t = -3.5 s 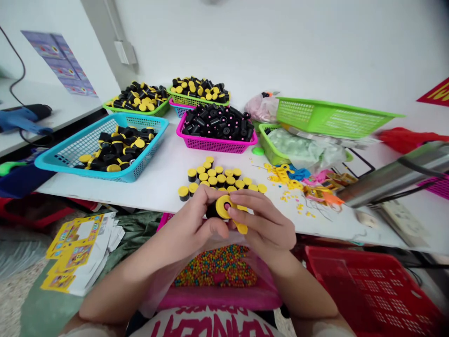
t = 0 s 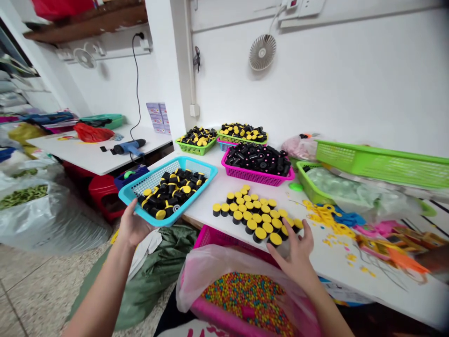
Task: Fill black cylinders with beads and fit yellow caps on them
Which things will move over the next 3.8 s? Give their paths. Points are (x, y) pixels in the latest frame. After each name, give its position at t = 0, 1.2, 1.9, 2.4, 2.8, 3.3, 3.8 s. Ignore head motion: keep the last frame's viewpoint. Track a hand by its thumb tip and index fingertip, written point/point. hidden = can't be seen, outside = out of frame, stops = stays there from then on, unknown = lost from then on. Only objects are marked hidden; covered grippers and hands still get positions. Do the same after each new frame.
blue plastic basket: (170, 191) hidden (141, 263) (143, 265) (149, 262) (142, 265) (150, 263)
bunch of yellow-capped cylinders: (268, 234) (259, 228) (218, 212) (169, 232) hidden hidden hidden
bunch of yellow-capped cylinders: (224, 209) (224, 209) (224, 209) (224, 209) (204, 199) (163, 227) hidden
bunch of yellow-capped cylinders: (246, 199) (246, 199) (246, 199) (246, 199) (246, 199) (246, 199) (236, 198)
right hand: (269, 242)/(283, 220) (254, 241)/(251, 224) (214, 222)/(216, 207) (164, 239)/(162, 220) (198, 196)/(205, 188) (158, 227)/(161, 211) (222, 202)/(227, 194)

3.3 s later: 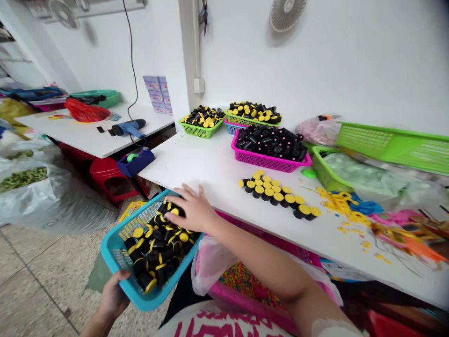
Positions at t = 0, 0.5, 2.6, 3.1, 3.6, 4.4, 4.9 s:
blue plastic basket: (154, 247) (162, 246) (158, 246) (157, 246) (158, 246) (162, 248) (138, 265)
bunch of yellow-capped cylinders: (258, 184) (248, 183) hidden hidden hidden hidden hidden
bunch of yellow-capped cylinders: (301, 207) (301, 207) (301, 207) (301, 207) (277, 197) (172, 216) hidden
left hand: (134, 271)/(140, 250) (135, 273)/(142, 253) (137, 270)/(141, 249) (136, 273)/(140, 251) (138, 271)/(141, 249) (135, 279)/(144, 257) (94, 314)/(105, 284)
right hand: (171, 213)/(171, 195) (234, 187)/(238, 179) (229, 194)/(225, 187) (207, 204)/(205, 181) (269, 209)/(272, 185) (163, 223)/(157, 213) (176, 213)/(168, 208)

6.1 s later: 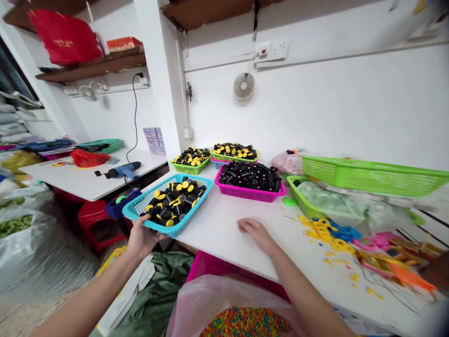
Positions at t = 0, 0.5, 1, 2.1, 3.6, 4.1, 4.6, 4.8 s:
blue plastic basket: (170, 202) (172, 197) (173, 193) stops
handful of black cylinders: hidden hidden hidden (249, 172) (260, 207) (262, 208) stops
right hand: (240, 221)/(238, 224) (239, 223)/(236, 226) (242, 221)/(238, 221) (250, 180)/(244, 170) (259, 204)/(261, 197) (265, 197)/(266, 205) (275, 206)/(283, 204) (286, 210)/(284, 207)

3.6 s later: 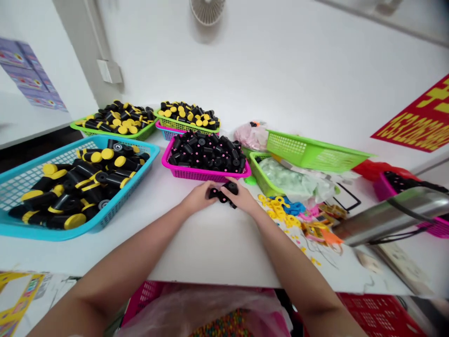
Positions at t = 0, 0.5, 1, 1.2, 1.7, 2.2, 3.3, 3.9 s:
handful of black cylinders: (223, 193) (225, 194) (227, 195) (226, 196) (224, 194) (227, 195) (226, 194) (230, 200)
left hand: (218, 199)/(219, 188) (220, 207)/(219, 197) (218, 194)/(219, 190) (218, 198)/(217, 192) (218, 201)/(219, 191) (216, 187)/(221, 186) (220, 201)/(221, 180) (232, 217)/(226, 190)
right hand: (222, 190)/(224, 180) (229, 181)/(229, 190) (238, 188)/(245, 185) (248, 191)/(246, 188) (235, 191)/(239, 191) unknown

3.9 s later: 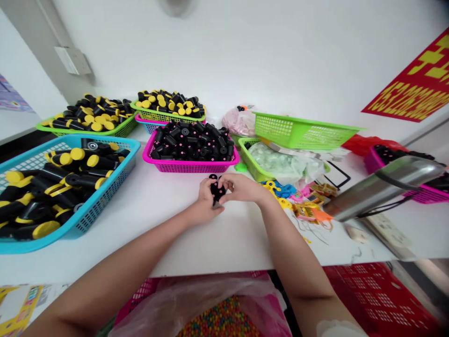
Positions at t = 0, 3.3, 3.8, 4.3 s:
black cylinder: hidden (176, 196) (182, 192) (234, 208)
left hand: (223, 207)/(214, 180) (146, 157)/(157, 159) (167, 189)/(166, 185) (221, 222)/(229, 201)
right hand: (219, 199)/(220, 188) (182, 200)/(173, 192) (184, 200)/(181, 191) (237, 212)/(232, 203)

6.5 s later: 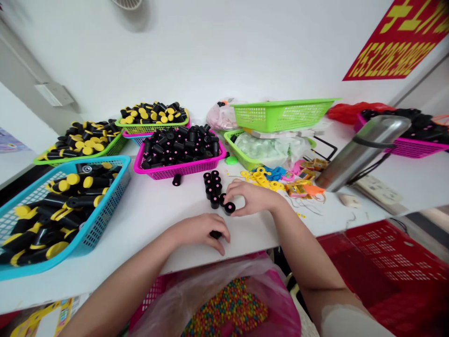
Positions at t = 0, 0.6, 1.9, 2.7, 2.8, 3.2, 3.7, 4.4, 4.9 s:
black cylinder: (215, 234) (221, 223) (219, 215) stops
black cylinder: (177, 179) (177, 179) (180, 179) (187, 180) (187, 180) (192, 179) (192, 178) hidden hidden
left hand: (227, 258)/(228, 247) (221, 227)/(227, 223) (183, 179)/(179, 175) (191, 184)/(184, 180) (190, 185)/(185, 180) (195, 184)/(190, 179) (186, 175)/(192, 174) (191, 176)/(197, 180) (184, 173)/(191, 170)
right hand: (233, 216)/(226, 207) (231, 206)/(228, 196) (223, 162)/(218, 152) (195, 175)/(189, 176) (194, 176)/(192, 179) (186, 157)/(190, 153) (181, 161)/(184, 145) (189, 162)/(185, 151) (186, 148)/(185, 140)

